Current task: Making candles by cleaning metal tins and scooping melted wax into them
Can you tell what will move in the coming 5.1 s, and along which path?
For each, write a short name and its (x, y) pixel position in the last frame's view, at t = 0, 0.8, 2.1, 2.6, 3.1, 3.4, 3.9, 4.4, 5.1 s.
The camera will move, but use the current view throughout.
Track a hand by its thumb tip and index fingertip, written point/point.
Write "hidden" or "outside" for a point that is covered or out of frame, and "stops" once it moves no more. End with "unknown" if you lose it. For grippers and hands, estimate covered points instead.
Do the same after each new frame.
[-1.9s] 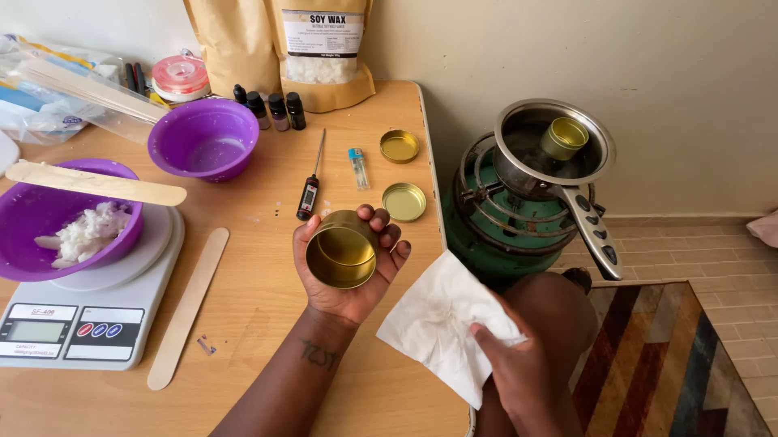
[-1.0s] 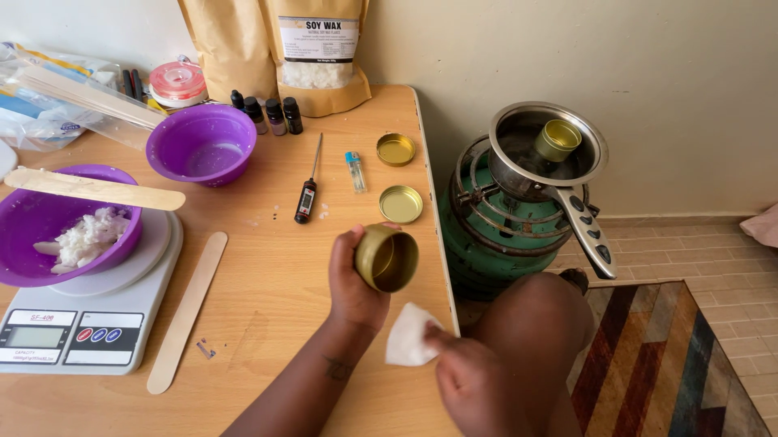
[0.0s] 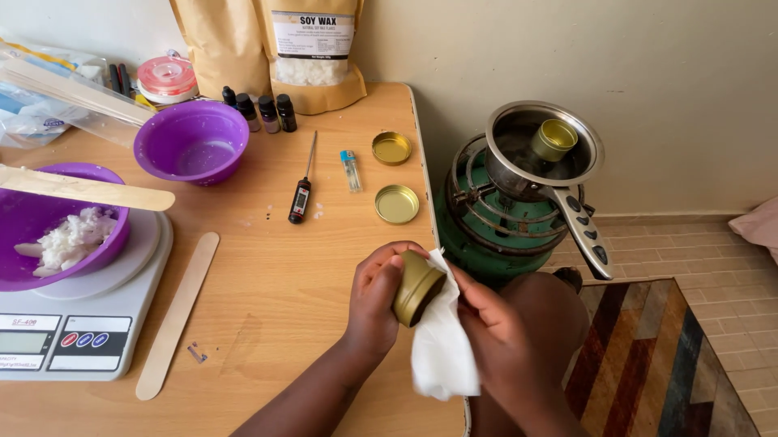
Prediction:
gold metal tin: (417, 289) (419, 309) (427, 298) (433, 293) (429, 298) (431, 283) (429, 286) (428, 287) (434, 291)
white paper towel: (442, 340) (447, 336) (450, 267) (447, 301) (435, 294) (436, 310) (436, 307) (437, 294) (434, 317)
left hand: (400, 260)/(425, 261) (418, 308)/(427, 272) (424, 254)/(403, 296) (413, 262)/(403, 296) (427, 255)/(415, 293) (417, 251)/(417, 281) (414, 253)/(411, 283) (422, 253)/(397, 290) (429, 260)/(400, 292)
right hand: (449, 309)/(441, 264) (412, 305)/(419, 303) (450, 290)/(437, 259) (441, 286)/(428, 270) (455, 294)/(434, 255) (440, 277)/(426, 278) (434, 274)/(422, 261) (442, 277)/(431, 252) (435, 283)/(429, 297)

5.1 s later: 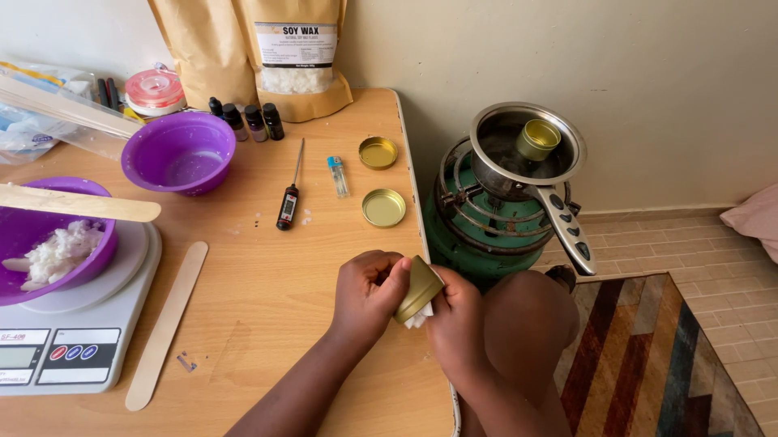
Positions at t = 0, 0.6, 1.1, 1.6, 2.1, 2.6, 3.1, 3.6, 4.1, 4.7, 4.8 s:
gold metal tin: (418, 289) (421, 298) (402, 289) (410, 272) (412, 288) (389, 272) (364, 258) (385, 273) (403, 278) stops
white paper towel: (421, 316) (421, 317) (417, 291) (422, 305) (411, 331) (452, 333) (419, 316) (454, 314) (420, 293) (403, 303) (406, 295)
left hand: (412, 259)/(386, 291) (424, 267)/(408, 293) (402, 249)/(373, 284) (395, 255)/(410, 240) (414, 262)/(395, 286) (361, 238)/(397, 247) (335, 229)/(361, 231) (360, 240)/(407, 250) (390, 250)/(420, 266) (384, 244)/(392, 265) (388, 246)/(393, 271)
right hand: (421, 282)/(415, 296) (425, 278)/(412, 271) (437, 285)/(411, 270) (424, 288)/(413, 274) (415, 293)/(410, 294) (455, 307)/(416, 300) (442, 306)/(403, 305) (459, 319)/(458, 280) (416, 302)/(415, 319) (420, 339)/(376, 295) (420, 338)/(389, 307)

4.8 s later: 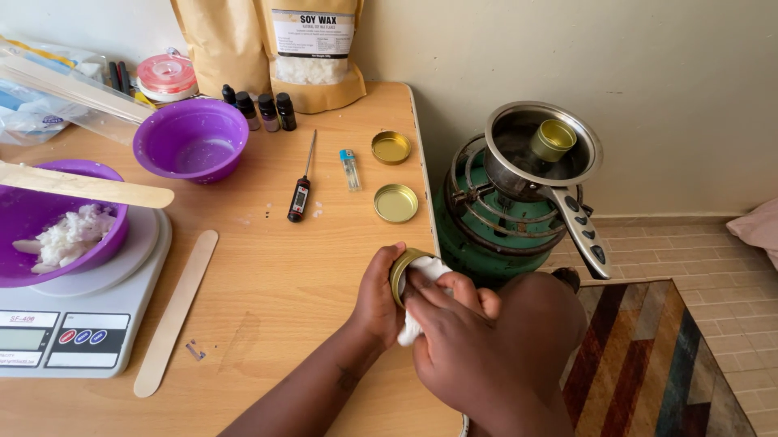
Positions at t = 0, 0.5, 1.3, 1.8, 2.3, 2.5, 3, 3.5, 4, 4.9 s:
gold metal tin: (411, 274) (408, 270) (384, 262) (386, 239) (428, 253) (429, 264) (470, 263) (461, 295) (454, 266) (443, 261)
white paper towel: (421, 295) (410, 305) (503, 282) (481, 281) (460, 259) (450, 251) (488, 244) (479, 271) (480, 271) (471, 249)
left hand: (402, 244)/(407, 270) (396, 239)/(396, 264) (351, 230)/(403, 239) (352, 223)/(389, 222) (452, 294)/(430, 237) (455, 304)/(441, 238) (455, 298)/(431, 232) (452, 318)/(458, 265) (457, 285)/(462, 253) (416, 249)/(449, 254)
right hand: (433, 340)/(403, 307) (427, 338)/(391, 289) (531, 304)/(529, 268) (498, 312)/(491, 271) (468, 321)/(454, 251) (446, 296)/(456, 236) (514, 271)/(492, 235) (502, 262)/(485, 305) (484, 277)/(482, 247) (482, 241)/(450, 223)

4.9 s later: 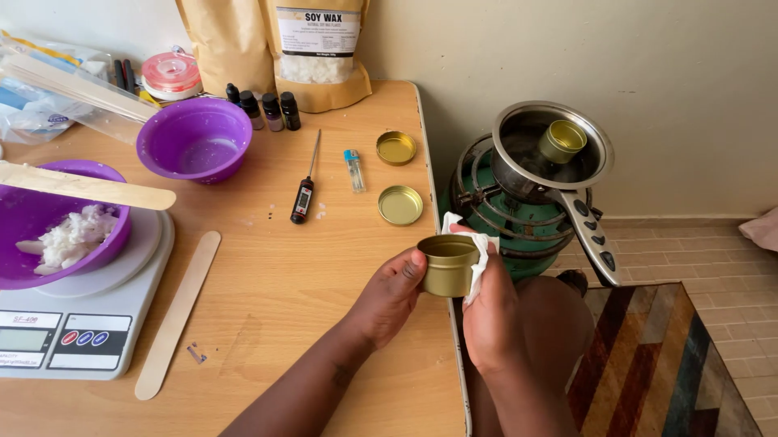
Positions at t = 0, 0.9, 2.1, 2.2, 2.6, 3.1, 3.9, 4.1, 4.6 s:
gold metal tin: (447, 265) (432, 270) (444, 271) (439, 276) (421, 255) (456, 268) (552, 154) (542, 154) (523, 142)
white paper towel: (475, 251) (459, 262) (480, 264) (486, 278) (355, 319) stops
left hand: (419, 252)/(453, 257) (409, 244)/(426, 278) (452, 306)/(447, 245) (447, 311)/(444, 242) (431, 287)/(416, 219) (444, 271)/(455, 248) (432, 265)/(457, 270) stops
right hand: (487, 245)/(455, 225) (471, 257)/(456, 231) (498, 265)/(463, 241) (481, 269)/(455, 249) (453, 281)/(457, 245) (474, 299)/(460, 236) (550, 146)/(546, 155) (536, 149)/(531, 155) (580, 75)/(583, 73)

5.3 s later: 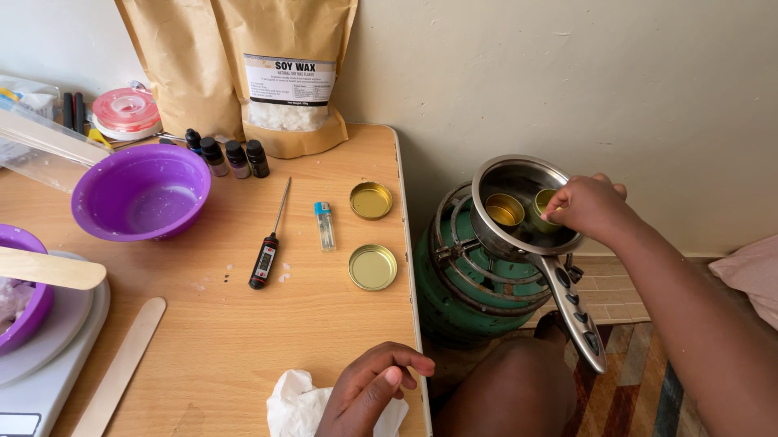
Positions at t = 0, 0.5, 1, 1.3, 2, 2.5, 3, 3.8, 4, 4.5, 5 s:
gold metal tin: (547, 209) (556, 189) (578, 179) (584, 172) (402, 329) (416, 358) (386, 333) (347, 308) (361, 318) (395, 359) (373, 367)
white paper towel: (310, 407) (310, 407) (373, 415) (381, 349) (401, 371) (436, 398) (425, 371) (366, 378) (439, 360) (420, 396) (391, 421)
left hand: (398, 371)/(430, 370) (411, 377)/(393, 354) (364, 408)/(350, 403) (365, 331)/(355, 306) (336, 302)/(386, 305) (418, 412)/(412, 312) (418, 378)/(386, 306) (371, 341)/(311, 291) (377, 351)/(327, 292) (414, 407)/(381, 298) (353, 323)/(387, 335)
right hand: (542, 214)/(546, 222) (574, 186)/(577, 186) (611, 182)/(610, 178) (609, 174)/(606, 175) (426, 367)/(416, 360) (477, 340)/(447, 313) (445, 353)/(437, 331) (377, 422)/(355, 385) (449, 366)/(455, 341) (403, 377)/(397, 365) (386, 392)/(370, 367)

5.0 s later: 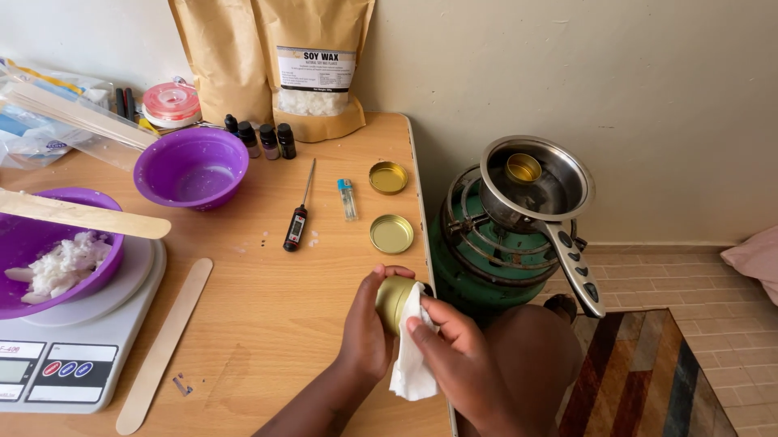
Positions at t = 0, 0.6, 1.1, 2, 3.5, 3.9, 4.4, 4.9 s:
gold metal tin: (396, 303) (394, 307) (395, 313) (384, 307) (387, 308) (386, 305) (385, 310) (373, 295)
white paper towel: (413, 347) (423, 292) (409, 315) (397, 346) (415, 309) (424, 313) (427, 301) (432, 289)
left hand: (379, 267)/(408, 277) (382, 266)/(402, 277) (393, 274)/(411, 288) (373, 266)/(394, 275) (382, 274)/(395, 276) (379, 273)/(392, 275) (380, 274)/(393, 278) (358, 258)/(372, 261)
right hand: (409, 320)/(394, 304) (440, 328)/(433, 309) (410, 387)/(385, 339) (402, 362)/(379, 303) (394, 349)/(403, 345) (386, 361)/(372, 290) (395, 344)/(394, 339) (460, 316)/(469, 287)

